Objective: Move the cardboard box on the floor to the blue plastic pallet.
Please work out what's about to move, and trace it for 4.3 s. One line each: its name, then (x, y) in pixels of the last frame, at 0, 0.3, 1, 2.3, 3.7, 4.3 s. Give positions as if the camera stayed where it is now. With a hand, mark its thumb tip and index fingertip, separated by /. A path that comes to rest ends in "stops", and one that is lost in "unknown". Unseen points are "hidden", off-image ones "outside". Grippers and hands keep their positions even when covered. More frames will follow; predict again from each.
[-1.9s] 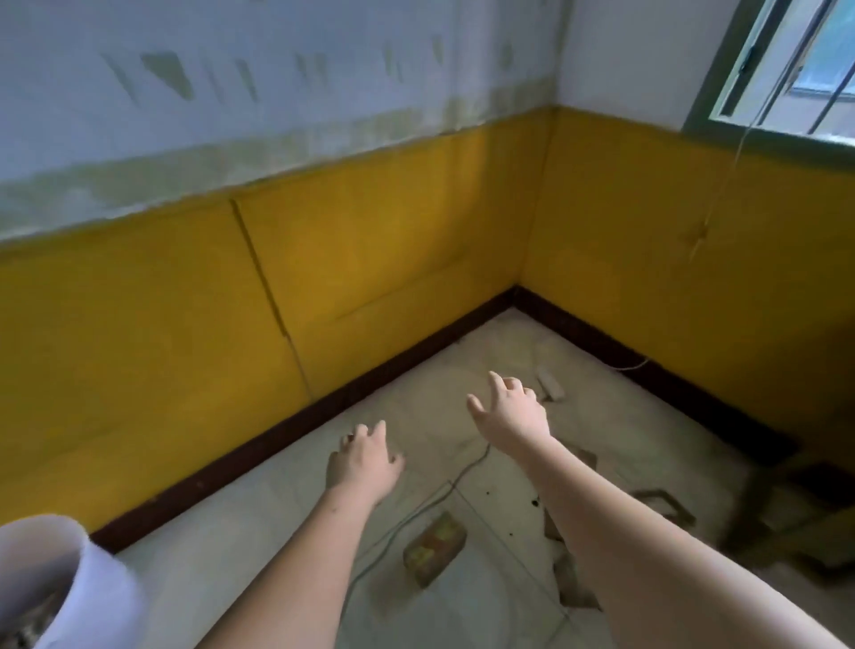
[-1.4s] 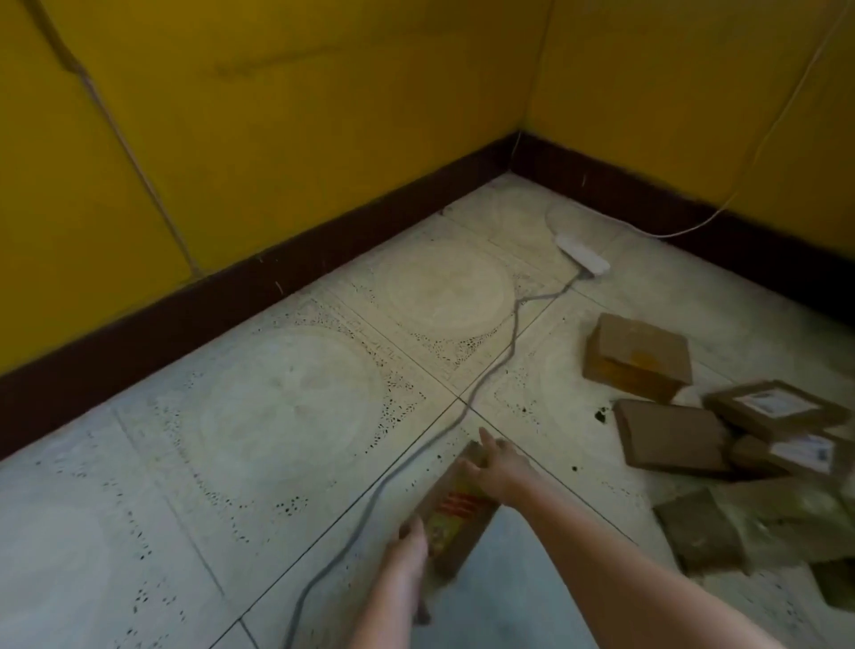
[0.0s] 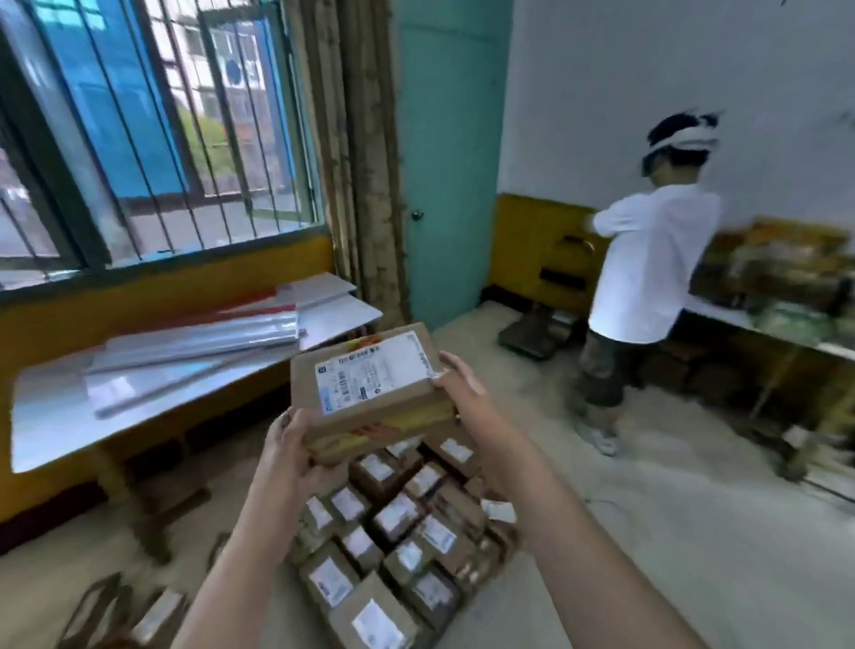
cardboard box with yellow and red tape: (371, 391) (465, 356) (517, 283) (414, 366) hidden hidden
left hand: (315, 412)/(312, 405) (422, 361)/(416, 357) (500, 280)/(484, 282) (410, 373)/(402, 375) (267, 420)/(204, 436) outside
right hand: (432, 373)/(429, 354) (517, 352)/(515, 337) (546, 278)/(536, 279) (427, 362)/(424, 361) (157, 350)/(124, 350) outside

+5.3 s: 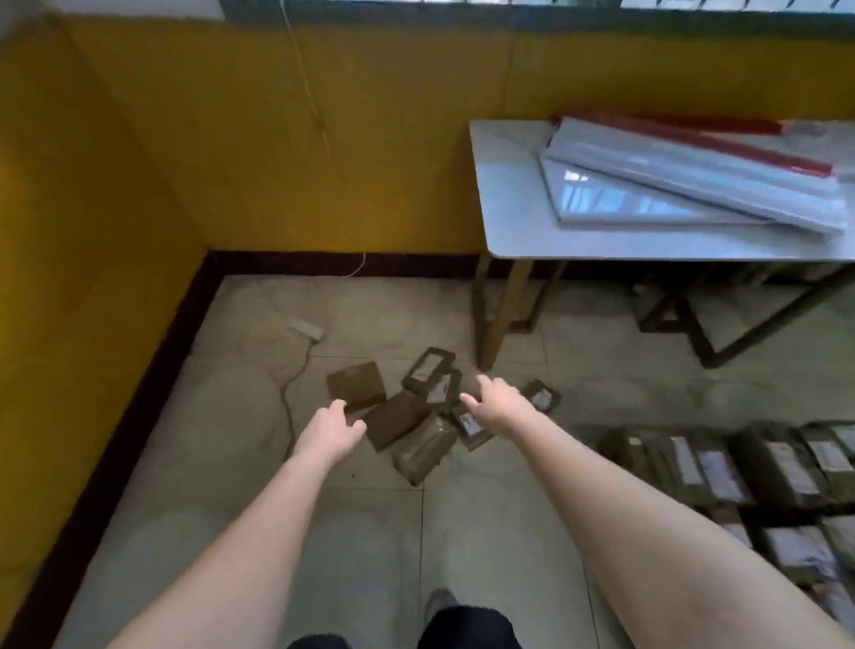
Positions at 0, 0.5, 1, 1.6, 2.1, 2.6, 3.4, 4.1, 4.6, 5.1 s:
large clear-taped box with blue-edged label: (425, 448) (422, 446) (558, 403) (733, 494) (706, 548) (701, 535) stops
cube-shaped box with white label and black mark: (470, 423) (470, 423) (470, 423) (470, 423) (470, 423) (470, 423) (522, 402) (687, 456) (752, 465) (735, 462)
left hand: (360, 418)/(341, 404) (404, 450)/(404, 456) (536, 398)/(521, 395) (697, 457)/(694, 445) (687, 509)/(684, 494) (550, 400)/(546, 388) (516, 394)/(513, 388) (678, 426)/(676, 428) (738, 441)/(738, 453) (731, 444)/(730, 426)
right hand: (460, 392)/(480, 378) (442, 427)/(448, 418) (605, 401)/(622, 411) (757, 543)/(782, 553) (737, 590)/(766, 620) (625, 395)/(649, 399) (537, 388)/(549, 394) (725, 460)/(740, 463) (784, 474)/(798, 473) (765, 471)/(789, 462)

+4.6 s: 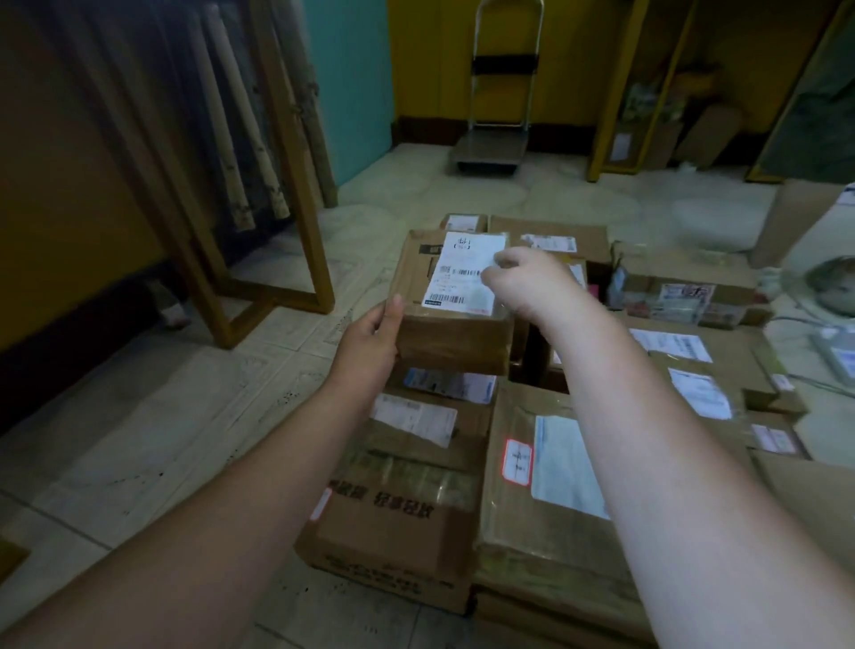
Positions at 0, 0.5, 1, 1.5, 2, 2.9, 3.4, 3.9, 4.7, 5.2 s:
cube-shaped box with white label and black mark: (454, 294) (438, 324) (439, 317) stops
small square tape-wrapped box: outside outside outside outside outside (71, 438) (395, 392) (433, 417) hidden hidden
left hand: (402, 293)/(424, 308) (404, 312)/(376, 296) (398, 312)/(384, 308) (324, 333)/(321, 329) outside (20, 447)/outside (342, 375)/(343, 366) (371, 407)/(362, 389) outside unknown
right hand: (488, 262)/(490, 251) (472, 292)/(469, 253) (486, 298)/(485, 283) (370, 285)/(396, 270) (109, 588)/(135, 524) (109, 404)/(154, 375) unknown

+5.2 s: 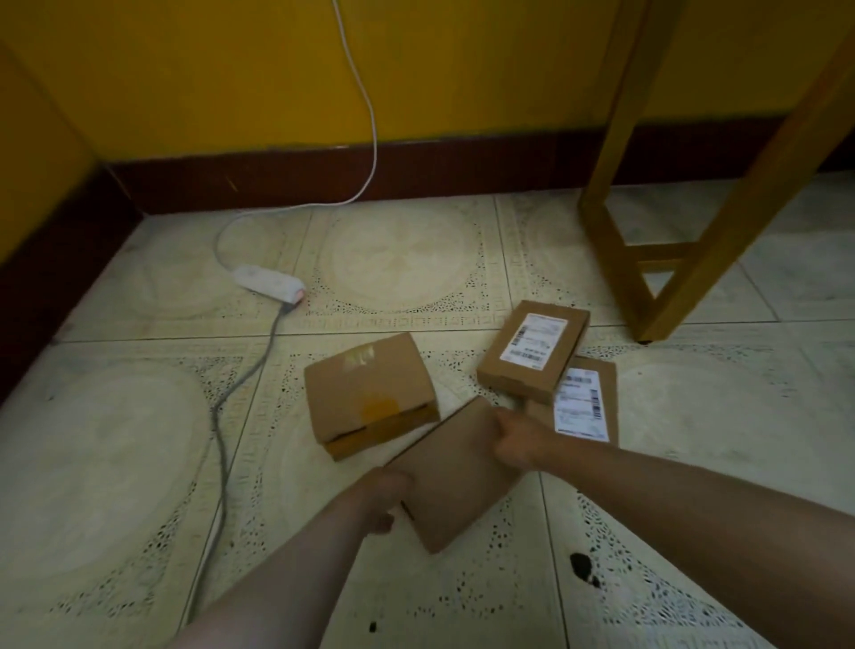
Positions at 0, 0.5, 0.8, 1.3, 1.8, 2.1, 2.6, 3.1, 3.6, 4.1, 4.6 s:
flat brown mailer box: (454, 471) (482, 429) (840, 303) hidden hidden hidden hidden hidden hidden hidden hidden
flat brown mailer box: (533, 348) (533, 348) (533, 348) (533, 348) (533, 348) (533, 348) (533, 348) (533, 348) (533, 348) (531, 350) (581, 317)
left hand: (415, 476)/(395, 481) (393, 414)/(395, 442) unknown
right hand: (495, 442)/(495, 408) (511, 315)/(523, 337) outside unknown

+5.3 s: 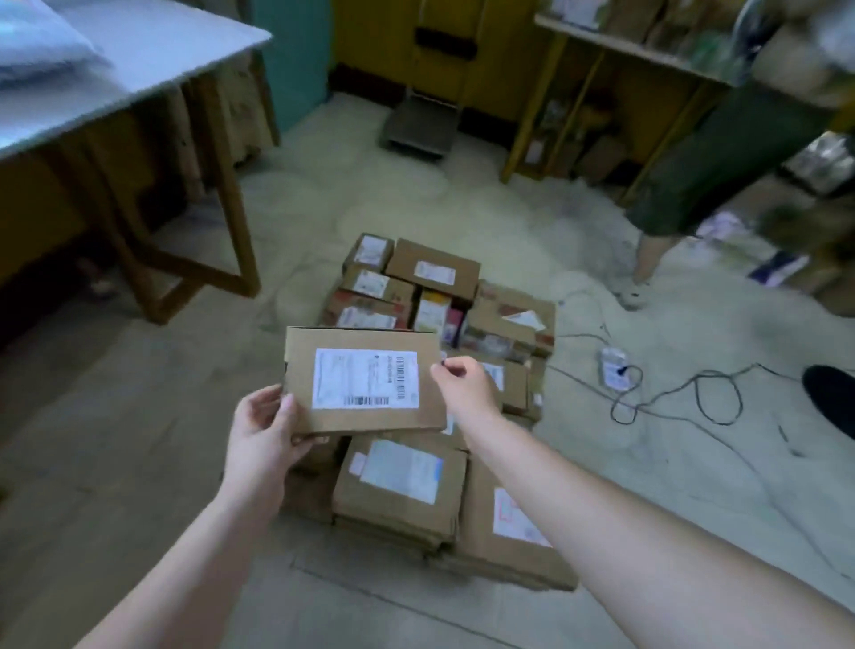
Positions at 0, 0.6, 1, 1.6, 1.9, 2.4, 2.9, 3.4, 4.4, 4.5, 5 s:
flat brown mailer box: (365, 380) (428, 404) stops
flat brown mailer box: outside outside outside outside outside outside (270, 433) (474, 341) (496, 372) stops
left hand: (291, 398)/(284, 390) (389, 394)/(391, 400) (243, 449)/(234, 446) outside outside outside (201, 502)/(203, 478) (423, 316)/(435, 304) (466, 376)/(466, 368) (464, 376)/(464, 367) (500, 252)/(490, 242)
right hand: (434, 364)/(439, 366) (475, 403)/(476, 417) (299, 333)/(321, 330) outside outside outside (297, 462)/(343, 426) (523, 315)/(540, 314) (532, 397)/(535, 390) (529, 398)/(531, 386) (547, 218)/(555, 230)

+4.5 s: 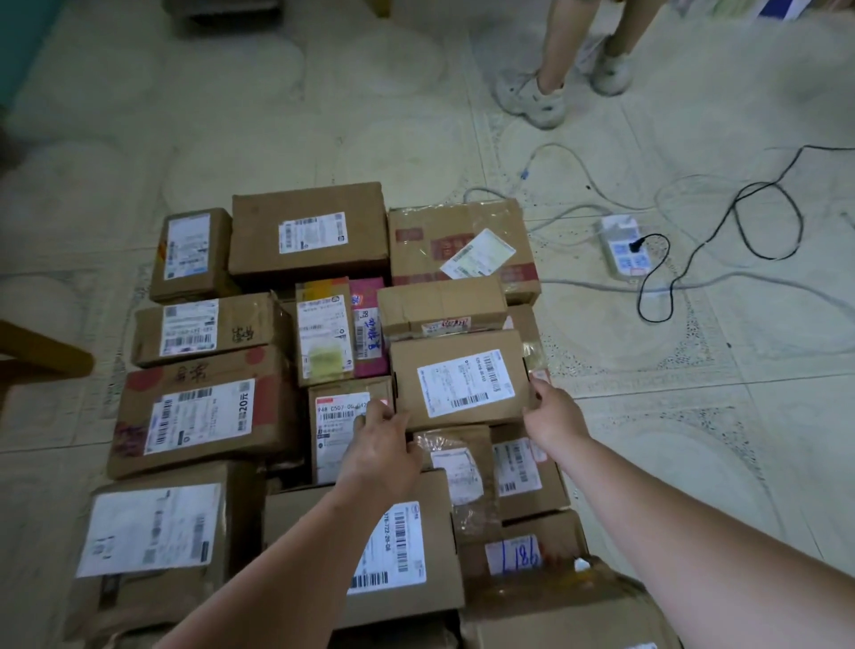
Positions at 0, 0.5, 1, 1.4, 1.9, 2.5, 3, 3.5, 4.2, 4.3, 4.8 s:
left hand: (410, 436)/(407, 406) (320, 243)/(300, 205) unknown
right hand: (531, 406)/(527, 374) (417, 63)/(462, 87) unknown

